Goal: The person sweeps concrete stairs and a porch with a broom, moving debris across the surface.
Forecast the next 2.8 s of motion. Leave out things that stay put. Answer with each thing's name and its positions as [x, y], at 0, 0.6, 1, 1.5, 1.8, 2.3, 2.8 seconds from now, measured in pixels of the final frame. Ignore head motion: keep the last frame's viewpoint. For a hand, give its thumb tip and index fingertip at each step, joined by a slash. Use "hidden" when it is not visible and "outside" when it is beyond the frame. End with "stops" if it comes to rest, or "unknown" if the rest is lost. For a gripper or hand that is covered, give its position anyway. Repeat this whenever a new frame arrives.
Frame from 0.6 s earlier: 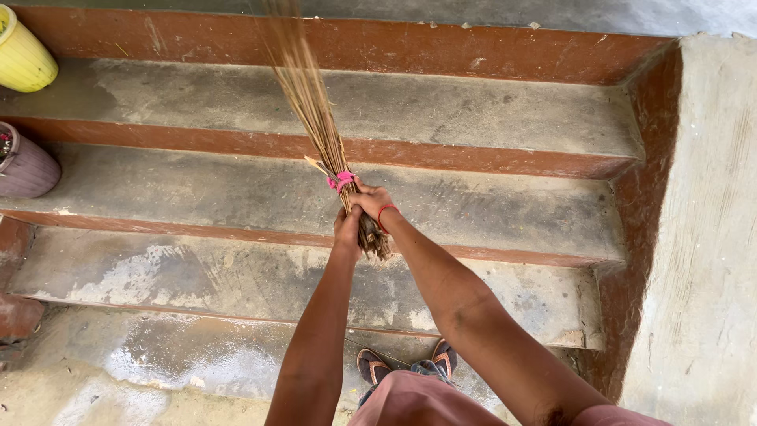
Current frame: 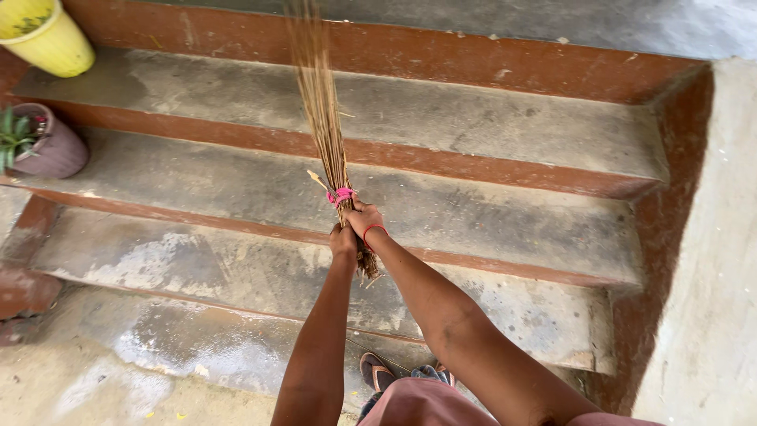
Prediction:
straw broom with pink tie: [329, 144] [334, 156] [335, 154] [309, 172] [323, 167] [282, 193] [313, 200]
left hand: [347, 220]/[347, 219] [352, 208]/[353, 212] [356, 203]/[357, 208] [338, 214]/[336, 225] [334, 215]/[332, 224] [323, 225]/[326, 235] [341, 238]/[349, 250]
right hand: [345, 214]/[353, 195] [350, 198]/[356, 190] [351, 189]/[353, 189] [331, 203]/[334, 185] [331, 203]/[338, 198] [314, 218]/[314, 205] [329, 230]/[340, 238]

